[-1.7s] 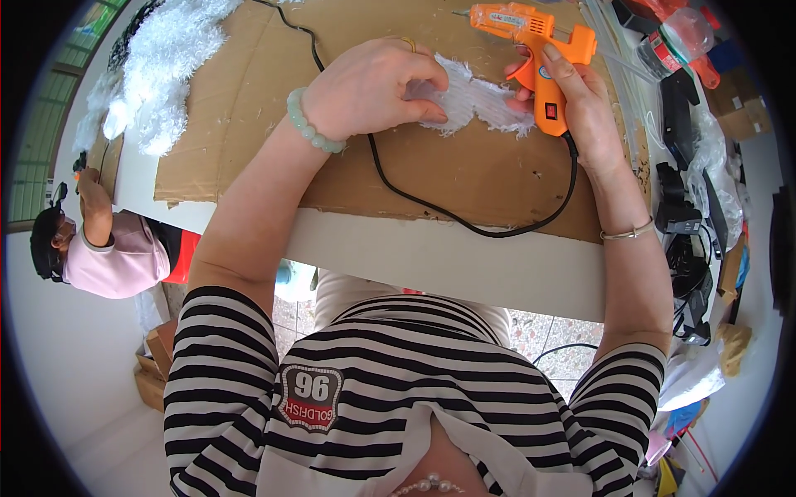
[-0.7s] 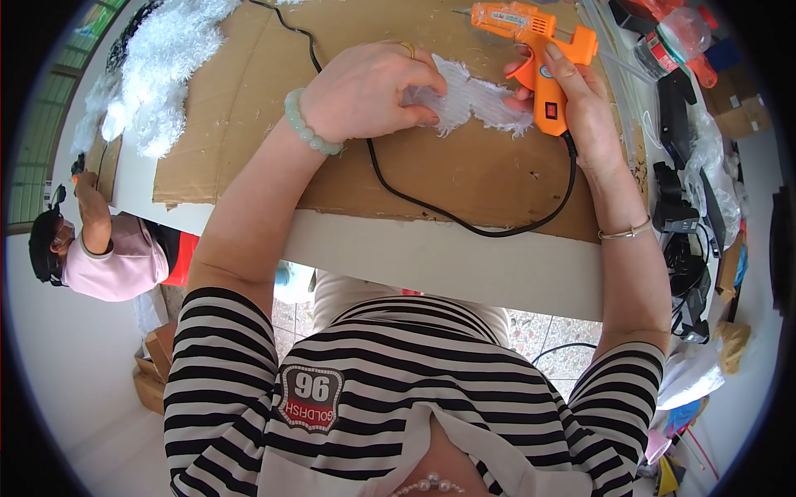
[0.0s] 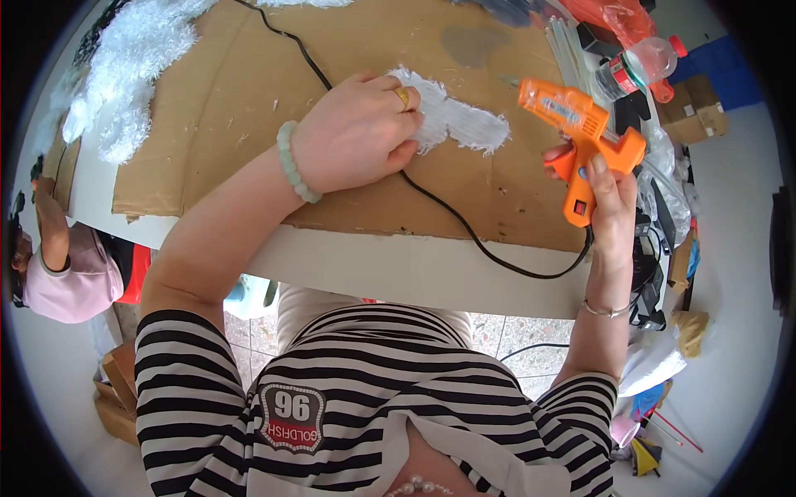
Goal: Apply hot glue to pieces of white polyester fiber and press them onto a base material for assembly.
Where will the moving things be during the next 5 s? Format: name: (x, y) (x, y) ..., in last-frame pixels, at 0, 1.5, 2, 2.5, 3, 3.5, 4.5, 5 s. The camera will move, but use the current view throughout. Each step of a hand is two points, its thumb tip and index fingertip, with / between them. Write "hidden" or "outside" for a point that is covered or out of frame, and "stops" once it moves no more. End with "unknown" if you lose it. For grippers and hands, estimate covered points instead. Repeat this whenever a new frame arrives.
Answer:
orange hot glue gun: (586, 127) (555, 98) (514, 52) (548, 65) (577, 163) (567, 156) (543, 136) (529, 120)
left hand: (408, 140)/(404, 130) (397, 149)/(405, 133) (393, 145)/(396, 136) (393, 149)/(394, 138) (411, 151)/(400, 138) (407, 150)/(400, 137) (400, 149)/(395, 139) (394, 154)/(401, 138)
right hand: (600, 152)/(570, 124) (567, 118)/(531, 104) (534, 63)/(491, 66) (564, 80)/(527, 72) (585, 186)/(573, 162) (571, 177)/(562, 161) (546, 157)/(544, 145) (531, 144)/(532, 130)

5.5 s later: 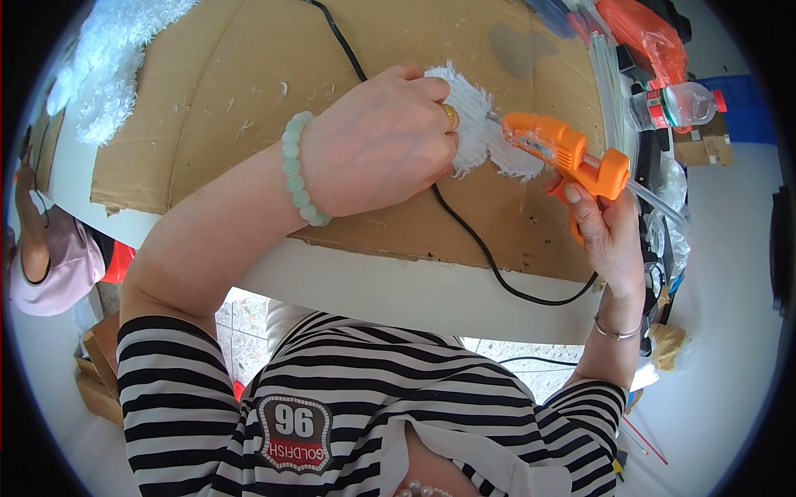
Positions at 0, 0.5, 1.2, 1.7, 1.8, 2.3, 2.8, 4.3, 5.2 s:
orange hot glue gun: (568, 153) (560, 132) (540, 105) (529, 104) (531, 105) (587, 132) (583, 162) (609, 181) (604, 186)
white fuzzy fabric piece: (480, 128) (481, 129) (483, 129) (483, 129) (483, 129) (483, 127) (482, 128) (480, 128) (463, 124)
left hand: (425, 156)/(416, 151) (418, 155)/(427, 142) (421, 158)/(430, 142) (422, 152)/(416, 151) (422, 151)/(416, 150) (424, 153)/(415, 150) (425, 151)/(410, 153) (448, 152)/(430, 140) (463, 55)/(459, 55)
right hand: (569, 186)/(565, 161) (560, 162)/(562, 141) (545, 138)/(549, 120) (535, 139)/(540, 116) (535, 139)/(541, 115) (588, 163)/(578, 147) (586, 190)/(579, 169) (616, 214)/(586, 188) (611, 214)/(587, 185)

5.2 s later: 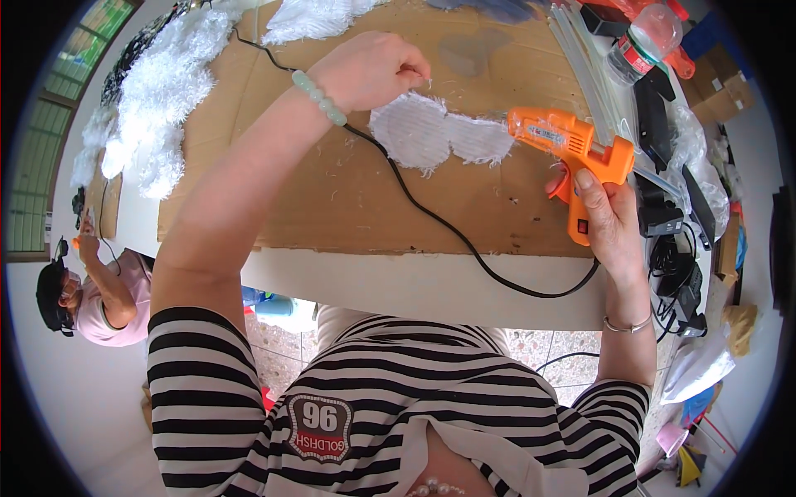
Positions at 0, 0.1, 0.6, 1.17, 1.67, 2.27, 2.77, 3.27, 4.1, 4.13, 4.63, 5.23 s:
white fuzzy fabric piece: (439, 133) (439, 133) (441, 134) (440, 134) (441, 137) (450, 138) (455, 140) (449, 145) (461, 144) (462, 144) (433, 137) (432, 130)
left hand: (415, 76)/(417, 76) (419, 77)/(420, 79) (418, 90)/(414, 93) (407, 85)/(423, 88) (397, 109)/(421, 116) (431, 109)/(455, 113) (438, 112)/(453, 119) (466, 112)/(464, 112) (439, 128)/(463, 127) (441, 128)/(466, 127) (399, 95)/(400, 92) (432, 210)/(426, 188)

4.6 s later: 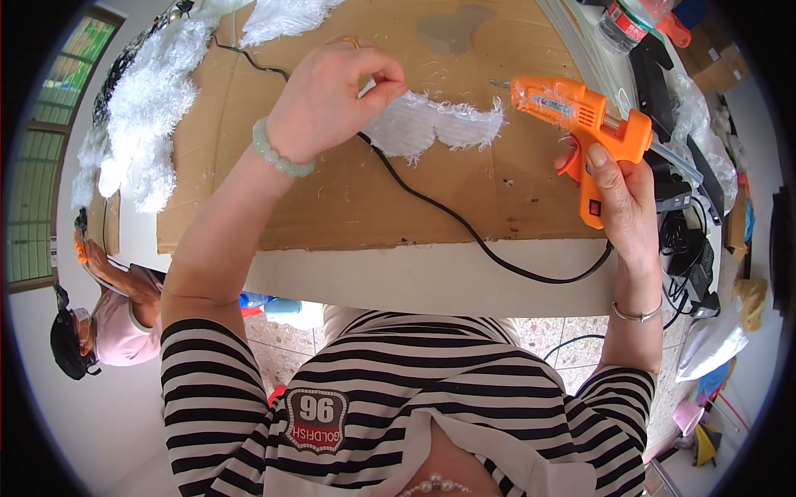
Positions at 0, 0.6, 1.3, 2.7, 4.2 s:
orange hot glue gun: (585, 119) (585, 121) (589, 91) (546, 52) (524, 43)
white fuzzy fabric piece: (429, 122) (427, 115) (472, 123) (474, 105) (466, 99)
left hand: (389, 82)/(389, 79) (435, 199)/(427, 177) (451, 132)/(449, 121) (459, 121)/(451, 115) (432, 104)/(442, 99)
right hand: (600, 142)/(573, 122) (598, 145)/(569, 127) (610, 105)/(564, 98) (562, 58)/(523, 63) (542, 51)/(502, 54)

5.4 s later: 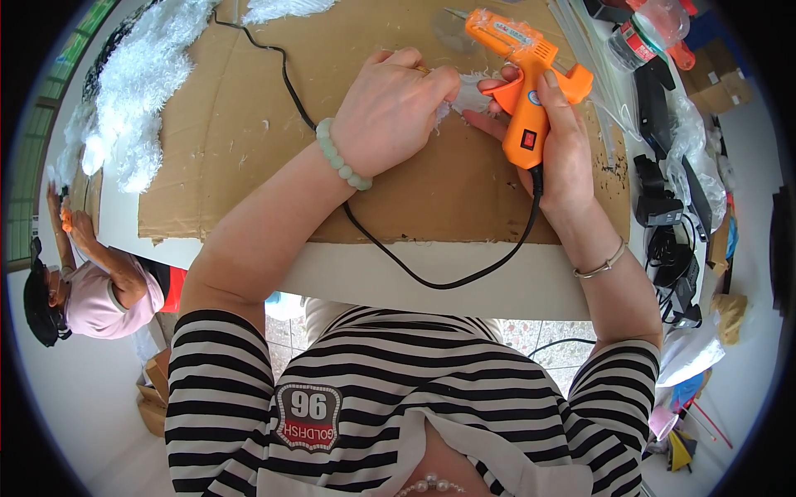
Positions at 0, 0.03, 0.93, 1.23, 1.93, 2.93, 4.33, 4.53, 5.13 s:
orange hot glue gun: (532, 62) (535, 63) (588, 107) (572, 107) (568, 104) (570, 119) (570, 116) (570, 111) (565, 120)
left hand: (429, 99)/(439, 96) (428, 98)/(439, 96) (431, 119)/(448, 114) (437, 117)/(444, 110) (435, 113)/(435, 107) (431, 116)/(431, 112) (431, 120)/(445, 107) (430, 120)/(446, 106) (432, 119)/(426, 120)
right hand: (546, 71)/(504, 71) (551, 71)/(507, 69) (595, 133)/(581, 117) (578, 130)/(567, 125) (570, 128)/(565, 126) (575, 141)/(574, 124) (570, 148)/(575, 118) (569, 141)/(573, 113) (567, 151)/(570, 122)

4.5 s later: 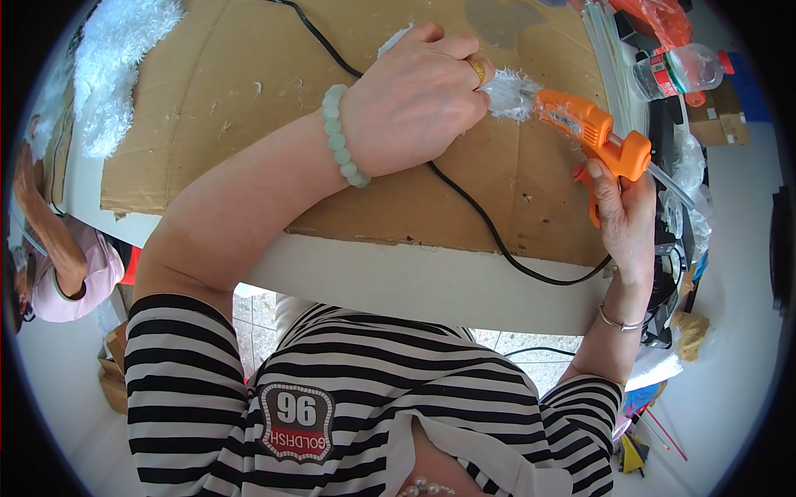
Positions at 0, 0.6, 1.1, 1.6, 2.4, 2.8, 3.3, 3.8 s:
orange hot glue gun: (596, 133) (591, 141) (590, 148) (575, 143) (571, 139) (605, 142) (656, 146) (651, 134)
left hand: (451, 110)/(470, 99) (454, 110)/(446, 110) (445, 105)/(470, 96) (465, 91)/(497, 85) (471, 92)/(486, 72) (466, 94)/(480, 86) (478, 113)/(470, 98) (459, 86)/(457, 90)
right hand: (591, 163)/(596, 135) (589, 174)/(593, 144) (586, 184)/(591, 156) (570, 182)/(579, 150) (565, 176)/(574, 146) (603, 172)/(596, 149) (657, 171)/(631, 142) (651, 153)/(617, 133)

